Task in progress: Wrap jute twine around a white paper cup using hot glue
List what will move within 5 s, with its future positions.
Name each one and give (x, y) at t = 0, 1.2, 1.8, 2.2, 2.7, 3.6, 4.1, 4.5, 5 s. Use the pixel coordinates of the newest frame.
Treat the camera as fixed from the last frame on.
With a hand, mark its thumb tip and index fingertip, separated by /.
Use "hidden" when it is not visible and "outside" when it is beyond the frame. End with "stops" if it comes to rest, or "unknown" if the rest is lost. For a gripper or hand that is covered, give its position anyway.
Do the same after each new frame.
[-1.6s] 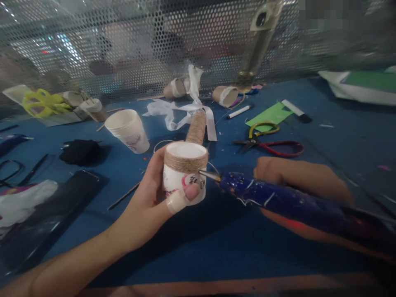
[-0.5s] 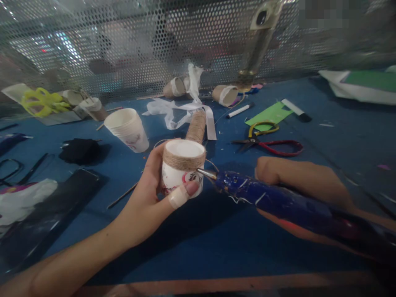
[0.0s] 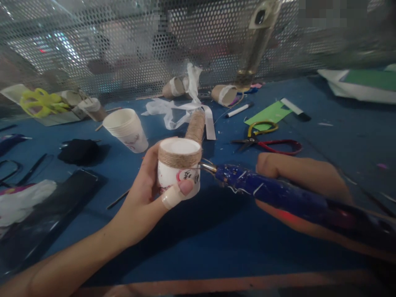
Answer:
white paper cup with twine band: (179, 168) (184, 174) (185, 175) (194, 176) (195, 177) (200, 184) (202, 186) (203, 186) (205, 187)
blue hot glue gun: (294, 200) (296, 204) (296, 174) (285, 168) (296, 171) (285, 159) (279, 159) (277, 158) (273, 158)
left hand: (187, 179)/(180, 145) (178, 178)/(190, 154) (186, 174)/(194, 154) (207, 183)/(202, 157) (208, 191)/(201, 158) (211, 194)/(207, 162) (212, 190)/(210, 167) (213, 191)/(212, 168) (216, 195)/(214, 169)
right hand: (262, 193)/(277, 198) (263, 192)/(284, 202) (253, 170)/(264, 180) (225, 200)/(232, 171) (231, 180)/(239, 176) (228, 172)/(236, 179) (224, 174)/(241, 178) (223, 177)/(237, 178) (221, 176)/(237, 176)

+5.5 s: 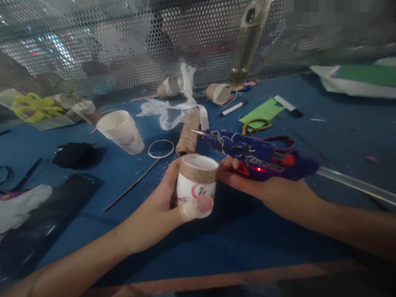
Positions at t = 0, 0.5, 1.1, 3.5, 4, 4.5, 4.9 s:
white paper cup with twine band: (197, 185) (193, 223) (200, 272) (173, 174) (171, 178) (170, 175) (169, 174)
blue hot glue gun: (258, 155) (245, 151) (210, 146) (282, 156) (279, 179) (281, 188) (281, 191)
left hand: (210, 198)/(202, 162) (207, 272)/(209, 193) unknown
right hand: (214, 173)/(225, 171) (208, 172)/(217, 163) (189, 165)/(185, 154) (230, 165)/(244, 172) (233, 181)/(251, 190) (240, 185)/(263, 193) (240, 185)/(263, 194)

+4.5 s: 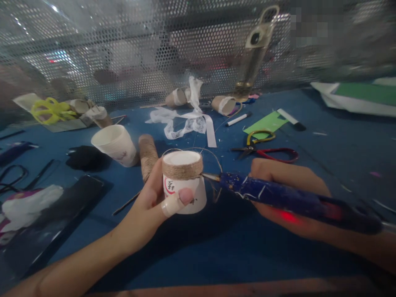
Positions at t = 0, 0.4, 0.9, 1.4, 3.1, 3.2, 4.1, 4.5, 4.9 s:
blue hot glue gun: (290, 199) (290, 202) (289, 201) (294, 209) (299, 222) (299, 222) (299, 214) (298, 216) (300, 219)
left hand: (185, 185)/(190, 162) (192, 186)/(187, 156) (181, 184)/(188, 163) (189, 187)/(190, 160) (195, 193)/(193, 168) (195, 193)/(193, 169) (187, 184)/(187, 155) (195, 187)/(188, 155) (194, 187)/(185, 153)

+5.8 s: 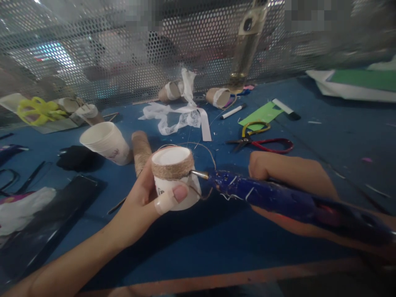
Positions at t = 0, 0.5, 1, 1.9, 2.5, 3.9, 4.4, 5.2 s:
white paper cup with twine band: (175, 177) (177, 176) (182, 176) (182, 176) (185, 181) (197, 192) (196, 193) (199, 206)
blue hot glue gun: (291, 202) (271, 164) (266, 167) (279, 160) (264, 153) (256, 157) (254, 157) (261, 164)
left hand: (183, 182)/(180, 154) (187, 182)/(181, 153) (204, 180)/(181, 152) (205, 185)/(186, 157) (202, 187)/(188, 159) (215, 200)/(204, 170) (205, 188)/(207, 174) (190, 174)/(231, 220)
right hand: (248, 190)/(270, 198) (220, 185)/(238, 174) (214, 210)/(211, 178) (215, 179)/(229, 173) (219, 173)/(232, 172) (213, 178)/(232, 180) (210, 179)/(227, 175) (217, 197)/(216, 176)

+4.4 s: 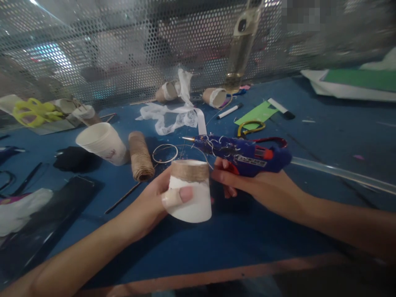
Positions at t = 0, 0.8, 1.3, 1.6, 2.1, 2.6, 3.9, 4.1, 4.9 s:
white paper cup with twine band: (189, 191) (190, 203) (192, 207) (194, 208) (197, 213) (198, 214) (197, 212) (197, 211) (196, 206)
blue hot glue gun: (244, 155) (251, 161) (254, 163) (255, 163) (259, 163) (259, 163) (258, 163) (258, 162) (255, 162)
left hand: (198, 186)/(202, 172) (181, 172)/(223, 217) (193, 178)/(228, 217) (178, 181)/(224, 224) (164, 185)/(216, 218) (164, 188)/(217, 212) (182, 187)/(220, 210) (181, 184)/(222, 209) (180, 183)/(213, 179)
right hand: (203, 178)/(220, 173) (210, 194)/(210, 174) (210, 196)/(212, 176) (210, 197)/(213, 180) (210, 196)/(210, 187) (213, 198)/(222, 195) (210, 195)/(208, 179) stops

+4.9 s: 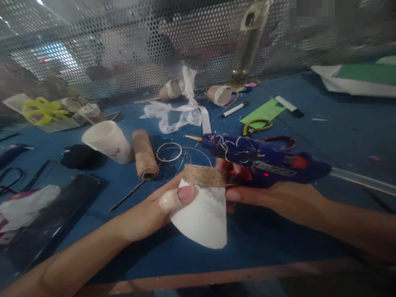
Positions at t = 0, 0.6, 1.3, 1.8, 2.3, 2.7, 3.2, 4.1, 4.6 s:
white paper cup with twine band: (202, 205) (198, 191) (185, 173) (175, 170) (173, 170) (176, 170) (173, 168) stops
blue hot glue gun: (265, 161) (262, 155) (273, 162) (288, 170) (283, 181) (283, 198) (283, 193) (284, 192) (283, 182)
left hand: (186, 182)/(219, 178) (197, 185)/(209, 164) (191, 177)/(190, 157) (175, 175)/(181, 149) (172, 177)/(178, 150) (189, 178)/(172, 139) (184, 178)/(168, 140) (181, 180)/(170, 140) (174, 177)/(171, 140)
right hand: (217, 196)/(217, 178) (211, 179)/(223, 171) (214, 181)/(234, 181) (231, 179)/(241, 177) (238, 182)/(256, 191) (241, 191)/(262, 199) (241, 184)/(264, 194) (243, 183)/(268, 194) (244, 179)/(261, 189)

